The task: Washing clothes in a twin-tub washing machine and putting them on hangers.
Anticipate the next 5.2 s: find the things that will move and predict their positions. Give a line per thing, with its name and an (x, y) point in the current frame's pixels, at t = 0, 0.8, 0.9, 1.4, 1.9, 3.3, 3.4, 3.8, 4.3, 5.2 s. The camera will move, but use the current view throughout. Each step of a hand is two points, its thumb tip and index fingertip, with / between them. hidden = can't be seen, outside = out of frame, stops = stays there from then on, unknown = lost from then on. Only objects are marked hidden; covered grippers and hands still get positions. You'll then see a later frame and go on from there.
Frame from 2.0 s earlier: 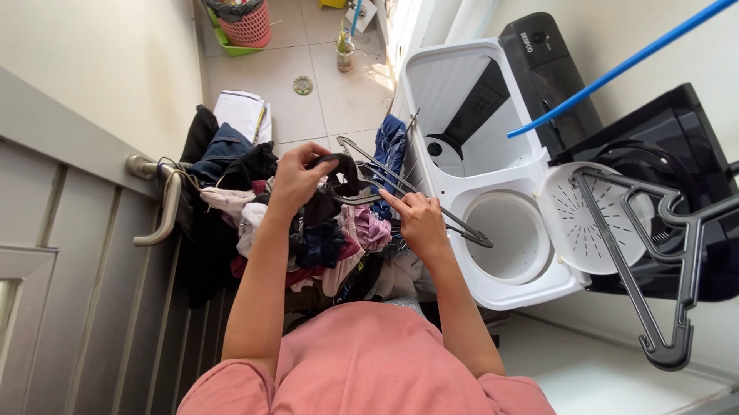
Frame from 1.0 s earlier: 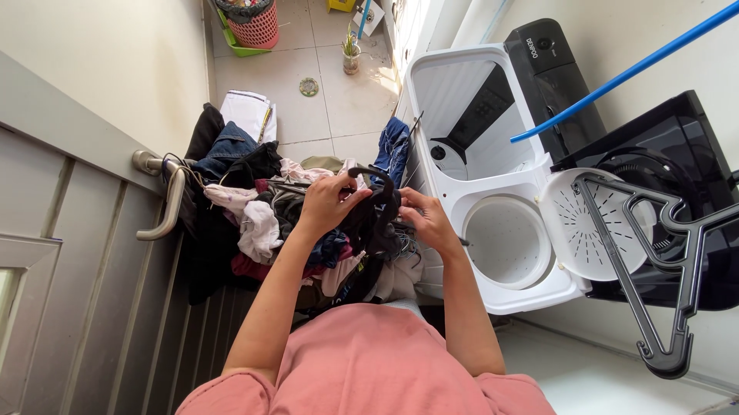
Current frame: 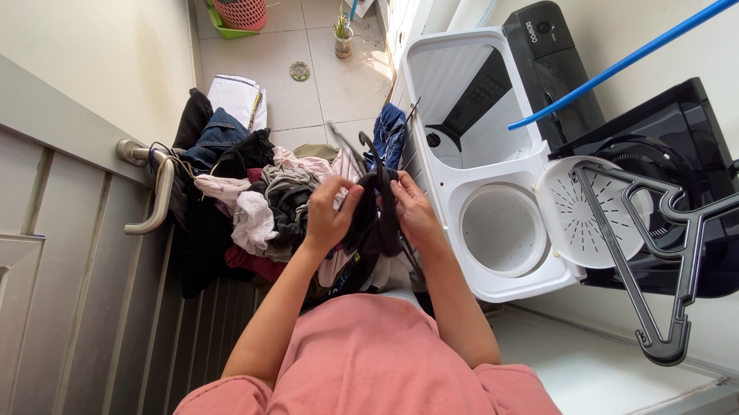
black plastic hanger: (376, 196) (386, 223) (388, 223) (391, 221) (389, 214) (383, 185) (383, 186) (386, 188) (385, 178) (387, 212)
black underwear: (379, 212) (374, 208) (376, 206) (378, 205) (376, 200) (372, 192) (371, 193) (377, 192) (361, 198) (378, 225)
left hand: (361, 189)/(353, 189) (363, 201)/(363, 198) (367, 205)/(367, 200) (369, 204)/(368, 204) (372, 203)/(373, 203) (307, 120)/(282, 97) (302, 117)/(275, 94) (367, 191)/(368, 160) (348, 201)/(342, 185) (314, 228)/(327, 221)
right hand: (394, 182)/(386, 181) (386, 200)/(387, 189) (387, 199)/(388, 187) (392, 198)/(392, 184) (388, 195)/(388, 183) (383, 182)/(384, 173) (384, 182)/(384, 172) (376, 183)/(386, 171) (382, 184)/(390, 174) (388, 196)/(394, 195)

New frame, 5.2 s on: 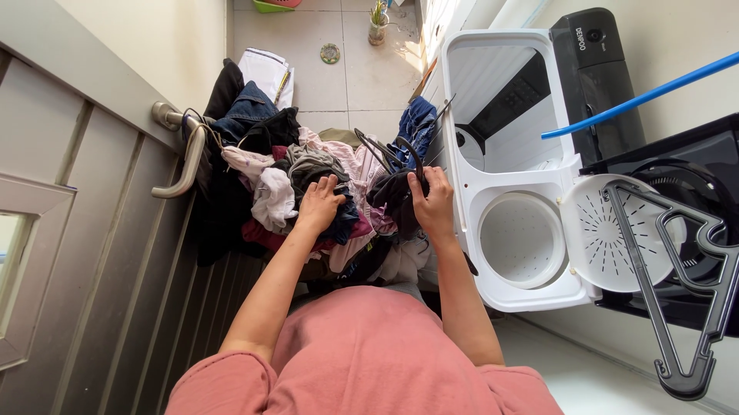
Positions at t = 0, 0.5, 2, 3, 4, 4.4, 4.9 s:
black plastic hanger: (406, 190) (400, 189) (387, 181) (443, 185) (433, 202) (434, 196) (438, 193)
black underwear: (396, 202) (389, 207) (381, 202) (421, 205) (428, 219) (435, 219) (442, 217)
navy blue underwear: (342, 217) (342, 211) (346, 207) (346, 216) (366, 198) (361, 196) (364, 191)
left hand: (330, 201)/(342, 196) (329, 184)/(331, 176) (342, 168)/(351, 175) (342, 168)/(352, 168) (365, 155)/(377, 162) (354, 153)/(356, 155) (328, 141)/(332, 146)
right hand: (410, 174)/(416, 174) (400, 180)/(398, 177) (363, 206)/(383, 185) (456, 166)/(454, 161) (470, 179)/(455, 185) (483, 177)/(466, 183) (484, 174)/(471, 181)

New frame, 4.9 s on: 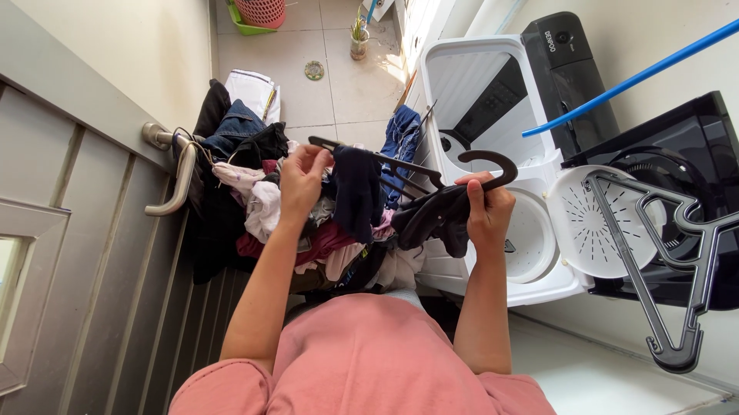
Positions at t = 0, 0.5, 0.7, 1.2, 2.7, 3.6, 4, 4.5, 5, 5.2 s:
black plastic hanger: (430, 196) (448, 169) (438, 173) (421, 179) (419, 184) (416, 136) (419, 145) (407, 137) (384, 127) (387, 128)
black underwear: (434, 219) (432, 202) (427, 203) (411, 208) (441, 223) (434, 123) (443, 139) (424, 135) (402, 124) (401, 123)
navy blue underwear: (357, 193) (380, 139) (384, 137) (372, 164) (371, 164) (393, 183) (377, 189) (358, 196) (340, 203) (344, 203)
light gray underwear: (297, 177) (297, 177) (297, 177) (306, 184) (392, 222) (455, 206) (409, 210) (393, 206) (387, 221) (416, 243)
left hand: (322, 149)/(325, 154) (314, 203)/(293, 186) (307, 194)/(289, 165) (299, 186)/(286, 188) (378, 178)/(371, 138) (404, 203)/(377, 166) (392, 177)/(380, 170) (375, 159)/(364, 164) (356, 150)/(341, 160) (356, 152)/(338, 162)
right hand: (473, 175)/(460, 183) (486, 168)/(471, 171) (469, 170)/(458, 173) (441, 172)/(435, 173) (425, 192)/(421, 179) (452, 165)/(429, 153) (436, 158)/(419, 149) (385, 200)/(393, 189) (428, 238)/(412, 224) (475, 216)/(459, 193)

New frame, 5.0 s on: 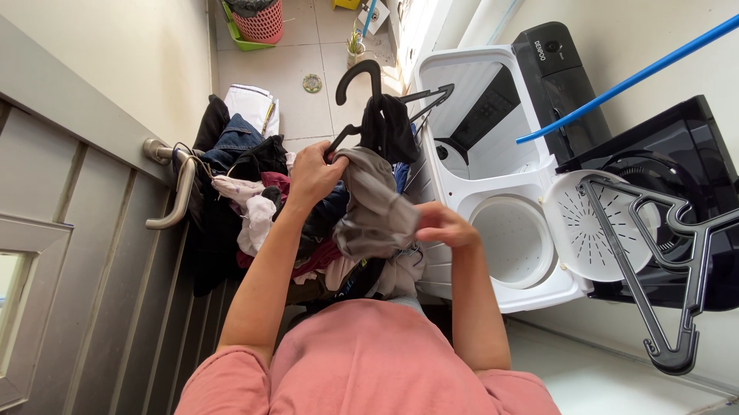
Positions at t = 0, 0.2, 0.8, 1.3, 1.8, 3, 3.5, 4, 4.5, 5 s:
black plastic hanger: (372, 133) (374, 134) (376, 149) (385, 157) (383, 154) (392, 176) (413, 135) (407, 117) (412, 157) (402, 192)
black underwear: (389, 129) (388, 128) (385, 154) (391, 178) (382, 174) (388, 196) (406, 151) (397, 132) (413, 181) (405, 198)
navy blue underwear: (331, 207) (336, 207) (340, 200) (338, 201) (332, 200) (337, 197) (346, 142) (338, 79) (295, 160) (279, 191)
light gray underwear: (374, 207) (404, 227) (474, 198) (462, 163) (443, 169) (433, 219) (425, 220) (420, 186) (426, 238) (414, 232)
left hand: (346, 156)/(331, 165) (346, 157)/(329, 168) (343, 141)/(333, 171) (347, 155)/(335, 180) (341, 152)/(333, 176) (353, 157)/(337, 169) (333, 150)/(312, 131) (341, 170)/(339, 161) (391, 178)/(394, 168) (397, 189)/(369, 143)
right hand: (418, 238)/(402, 226) (462, 215)/(446, 194) (510, 163)/(505, 153) (489, 122)/(479, 119) (473, 138)/(473, 135) (408, 176)/(410, 164) (430, 136)/(430, 137) (433, 111)/(431, 110) (450, 154)/(435, 150) (423, 178)/(419, 183)

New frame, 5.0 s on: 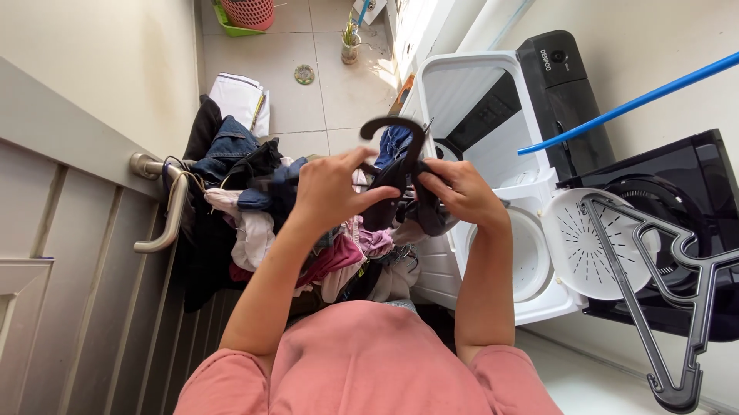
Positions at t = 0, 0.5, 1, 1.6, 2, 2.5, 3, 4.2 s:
black plastic hanger: (401, 190) (374, 202) (359, 182) (363, 185) (366, 184) stops
black underwear: (404, 196) (380, 215) (368, 194) (369, 194) (374, 198) stops
navy blue underwear: (275, 191) (284, 198) (280, 200) (281, 203) (283, 202) (285, 203) (290, 205) (290, 206)
light gray underwear: (413, 231) (443, 185) (414, 162) stops
left hand: (396, 187)/(366, 141) (372, 209)/(366, 207) (362, 191)/(360, 185) (365, 194)/(357, 187) (369, 196)/(366, 190) (369, 192)/(365, 186) (372, 199)/(368, 184) (374, 202)/(372, 185)
right hand: (421, 175)/(418, 180) (384, 187)/(388, 178) (377, 203)/(377, 197) (375, 203)/(375, 199) (385, 200)/(382, 200) (380, 202)/(379, 199) (383, 203)/(382, 202) (388, 202)/(383, 202)

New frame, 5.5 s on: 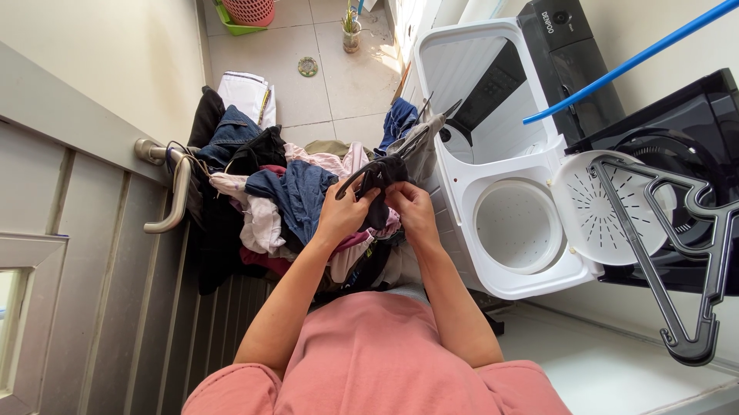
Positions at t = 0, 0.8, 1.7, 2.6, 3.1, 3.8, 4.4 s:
black plastic hanger: (374, 174) (363, 171) (358, 166) (317, 168) (343, 159) (374, 46) (395, 38)
black underwear: (381, 186) (371, 185) (365, 176) (332, 188) (347, 187) (370, 73) (383, 50)
navy blue underwear: (293, 195) (286, 195) (283, 191) (268, 179) (259, 185) (311, 54) (364, 18)
light gray underwear: (420, 148) (412, 143) (409, 138) (361, 145) (392, 179) (395, 143) (382, 129)
left hand: (377, 189)/(375, 175) (367, 185)/(362, 170) (359, 175)/(352, 166) (319, 176)/(314, 169) (338, 167)/(328, 152) (320, 150)/(300, 133) (318, 148)/(302, 130)
right hand: (389, 191)/(386, 191) (398, 182)/(395, 184) (407, 176)/(404, 170) (389, 64)/(396, 55) (356, 157)/(356, 150) (395, 54)/(402, 62) (399, 56)/(400, 54)

